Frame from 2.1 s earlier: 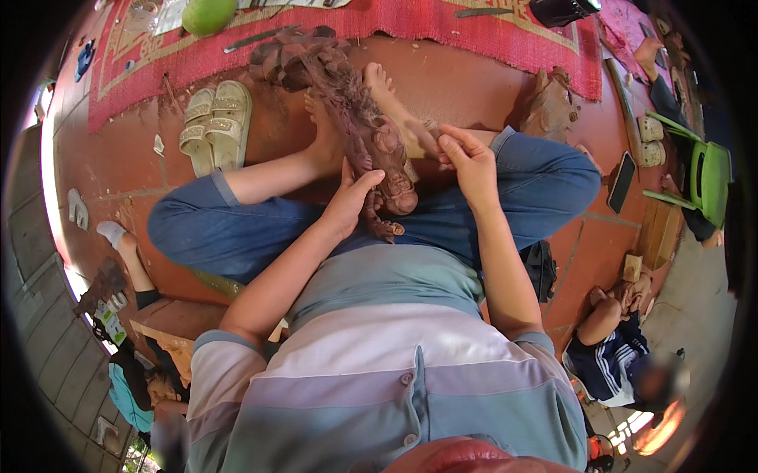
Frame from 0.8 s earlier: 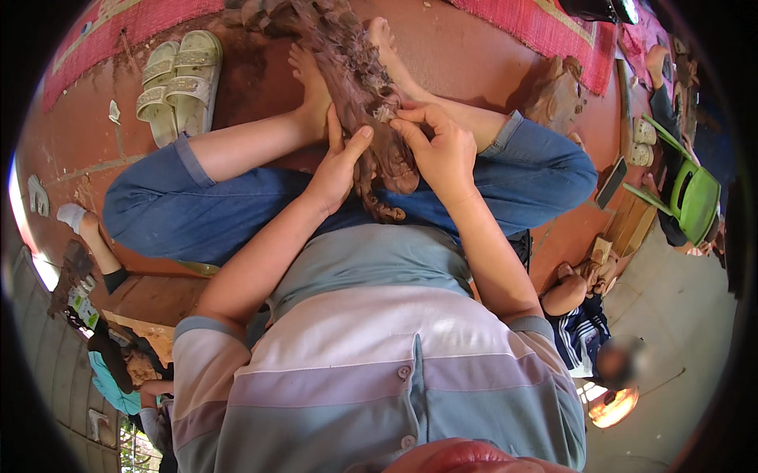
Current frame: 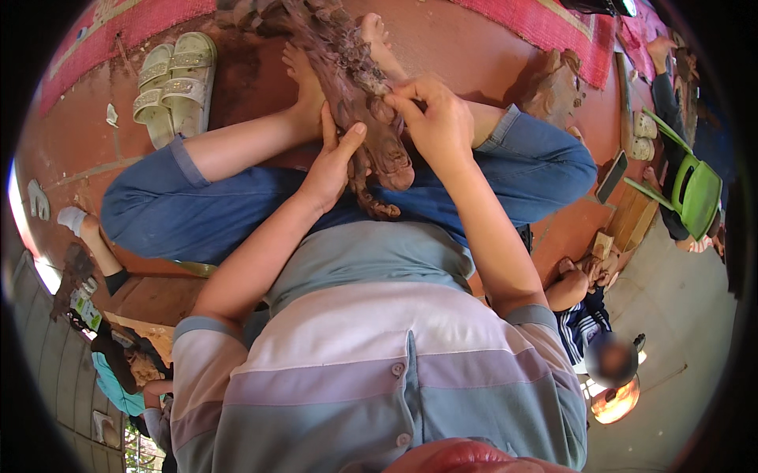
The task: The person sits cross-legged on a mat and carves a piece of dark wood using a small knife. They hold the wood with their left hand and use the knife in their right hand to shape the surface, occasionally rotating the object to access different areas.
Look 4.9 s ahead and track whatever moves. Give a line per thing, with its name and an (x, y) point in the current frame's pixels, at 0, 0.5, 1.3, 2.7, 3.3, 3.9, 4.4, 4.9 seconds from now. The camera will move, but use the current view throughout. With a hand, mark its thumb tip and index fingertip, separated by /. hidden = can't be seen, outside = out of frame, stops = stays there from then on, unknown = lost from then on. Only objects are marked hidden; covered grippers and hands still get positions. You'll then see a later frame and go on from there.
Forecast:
dark carved wooden statue: (349, 82) (351, 79) (350, 77) (342, 71) (345, 69) (338, 65) stops
small flat brown carving tool: (405, 99) (439, 120) (410, 91) (380, 67) (356, 46) (374, 52) (340, 38) (354, 61)
left hand: (361, 124)/(336, 102) (358, 123)/(335, 102) (359, 121)/(329, 99) (378, 129)/(325, 97) (380, 138)/(327, 94) (338, 91)/(352, 78) (326, 77)/(343, 46) (322, 85)/(342, 50)
right hand: (395, 103)/(406, 101) (426, 119)/(433, 116) (399, 96)/(406, 90) (367, 64)/(369, 55) (354, 46)/(359, 39) (373, 56)/(375, 46) (347, 47)/(343, 35) (356, 66)/(355, 58)

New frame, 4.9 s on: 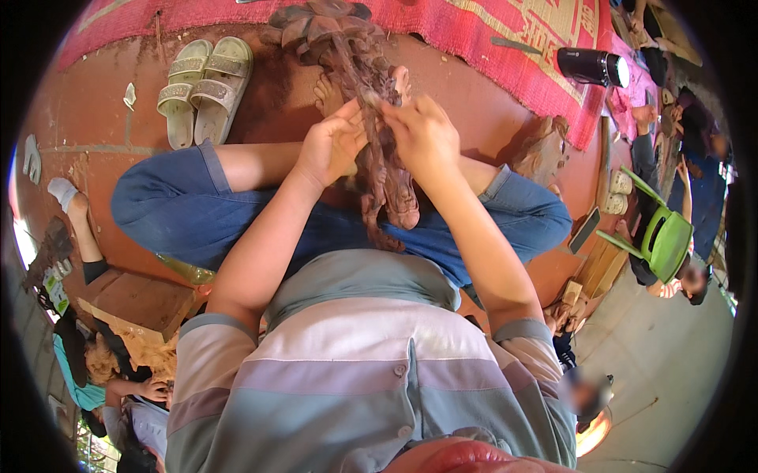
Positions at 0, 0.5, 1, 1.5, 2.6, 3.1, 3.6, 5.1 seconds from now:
small flat brown carving tool: (388, 111) (388, 108) (376, 92) (398, 141) (393, 121) (376, 88) (381, 93) (392, 109)
left hand: (355, 126)/(375, 96) (360, 127)/(377, 95) (359, 125)/(374, 93) (357, 107)/(366, 89) (345, 95)/(370, 94) (341, 96)/(369, 93) (341, 97)/(366, 94) (341, 90)/(377, 90)
right hand: (389, 116)/(390, 108) (386, 108)/(384, 102) (381, 96)/(378, 87) (409, 120)/(390, 115) (399, 126)/(391, 111) (399, 112)/(383, 88) (403, 127)/(386, 100) (416, 130)/(395, 107)

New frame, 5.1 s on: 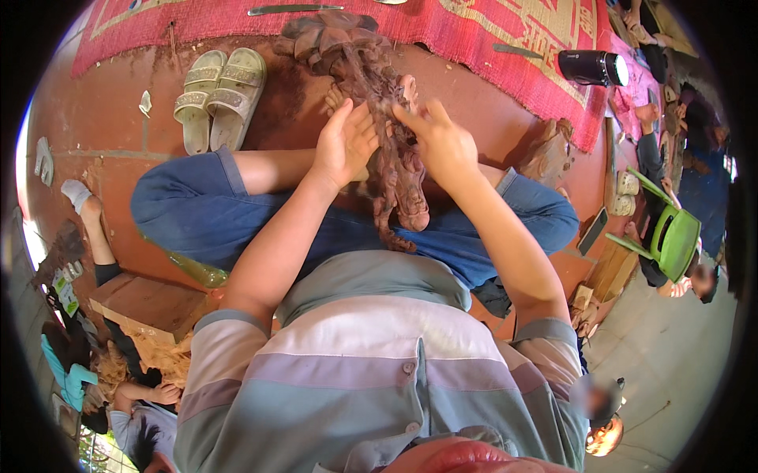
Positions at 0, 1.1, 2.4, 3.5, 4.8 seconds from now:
small flat brown carving tool: (399, 116) (401, 99) (397, 93) (379, 95) (375, 92)
left hand: (350, 99)/(384, 98) (347, 98)/(379, 99) (346, 99)/(377, 98) (339, 97)/(376, 98) (327, 98)/(374, 101)
right hand: (422, 135)/(402, 113) (409, 110)/(403, 98) (399, 94)/(399, 89) (385, 96)/(379, 86) (380, 99)/(376, 90)

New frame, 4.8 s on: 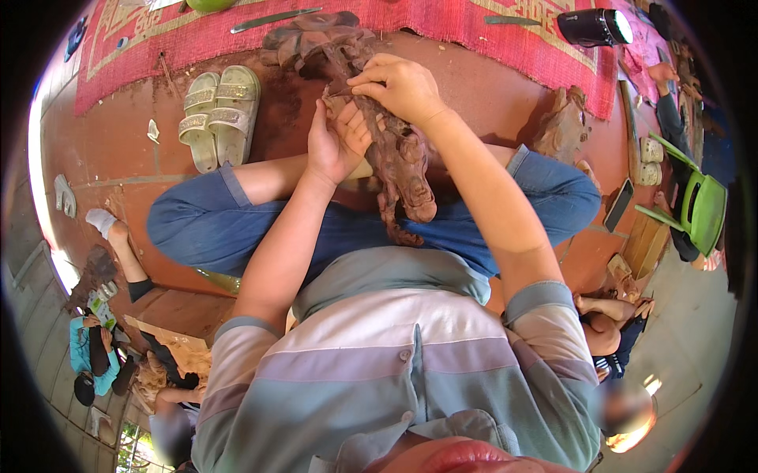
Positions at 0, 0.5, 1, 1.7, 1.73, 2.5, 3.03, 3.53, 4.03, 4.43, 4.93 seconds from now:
small flat brown carving tool: (361, 88) (371, 78) (376, 79) (395, 85) (415, 90) (443, 97) (454, 99) (454, 117) (417, 84) (415, 107) (415, 95)
left hand: (317, 102)/(366, 96) (318, 99)/(366, 95) (320, 98)/(368, 95) (320, 98)/(369, 95) (320, 98)/(369, 94) (321, 96)/(365, 90) (321, 87)/(364, 81) (323, 90)/(366, 85) (322, 91)/(363, 84) (322, 93)/(368, 87) (321, 98)/(365, 90)
right hand: (368, 94)/(362, 85) (381, 81)/(379, 72) (380, 80)/(380, 74) (407, 90)/(407, 84) (421, 95)/(421, 89) (442, 102)/(443, 97) (456, 105)/(455, 101) (452, 115)/(452, 110) (418, 89)/(420, 82) (420, 108)/(421, 102) (420, 104)/(424, 101)

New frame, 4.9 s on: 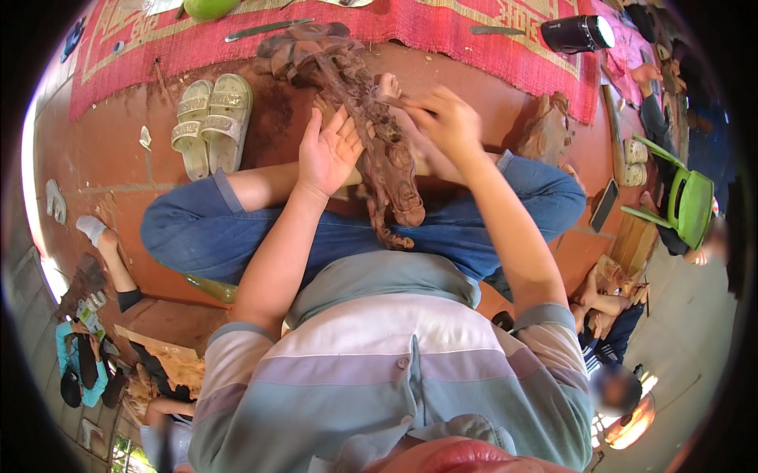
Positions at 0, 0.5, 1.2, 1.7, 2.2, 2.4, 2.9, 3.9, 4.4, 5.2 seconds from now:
small flat brown carving tool: (405, 104) (374, 93) (426, 126) (426, 121) (414, 119) (443, 123) (448, 135) (384, 116) (367, 113) (363, 101)
left hand: (315, 105)/(357, 99) (319, 104)/(361, 101) (318, 107)/(358, 103) (318, 109)/(358, 103) (317, 110)/(357, 105) (320, 110)/(357, 106) (319, 116)/(351, 112) (316, 114)/(356, 113) (312, 115)/(353, 114) (307, 120)/(351, 114)
right hand: (409, 113)/(414, 110) (378, 96)/(381, 93) (432, 131)/(434, 124) (435, 125)/(434, 116) (422, 122)/(420, 118) (448, 132)/(449, 123) (448, 139)/(449, 134) (391, 119)/(396, 114) (373, 113)/(376, 110) (379, 98)/(375, 91)

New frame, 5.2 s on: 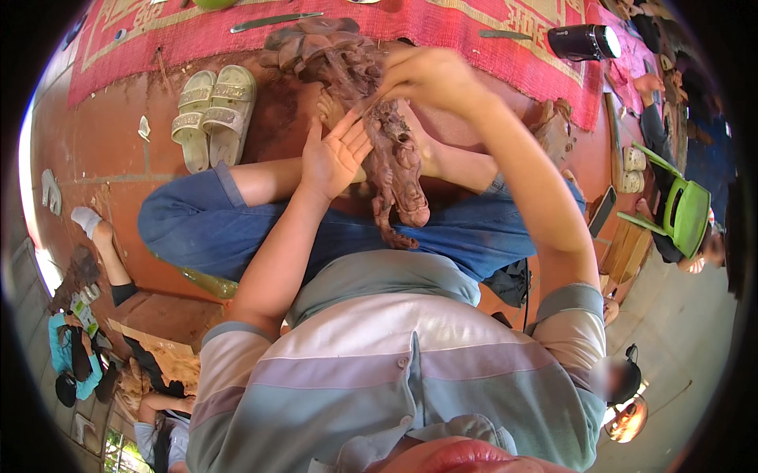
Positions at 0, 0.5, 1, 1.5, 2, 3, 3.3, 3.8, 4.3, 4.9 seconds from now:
dark carved wooden statue: (374, 114) (377, 114) (374, 113) (377, 113) (377, 118) (375, 119) (379, 125) (374, 134) (370, 123) (371, 127)
small flat brown carving tool: (373, 98) (367, 110) (437, 59) (427, 82) (348, 98) (418, 139) (421, 145) (396, 172) (432, 103) (391, 77)
left hand: (314, 114)/(358, 111) (348, 139)/(355, 126) (363, 148)/(368, 138) (375, 147)/(375, 141) (377, 134)/(377, 127) (342, 85)/(355, 82) (359, 79)/(379, 80) (358, 101)/(374, 101) (357, 114)/(365, 107) (360, 115)/(367, 104)
right hand: (389, 96)/(386, 90) (374, 102)/(370, 99) (448, 59)/(445, 56) (441, 71)/(433, 67) (359, 97)/(353, 95) (424, 129)/(408, 134) (426, 131)/(408, 137) (402, 166)/(383, 170) (430, 109)/(429, 91) (394, 79)/(397, 78)

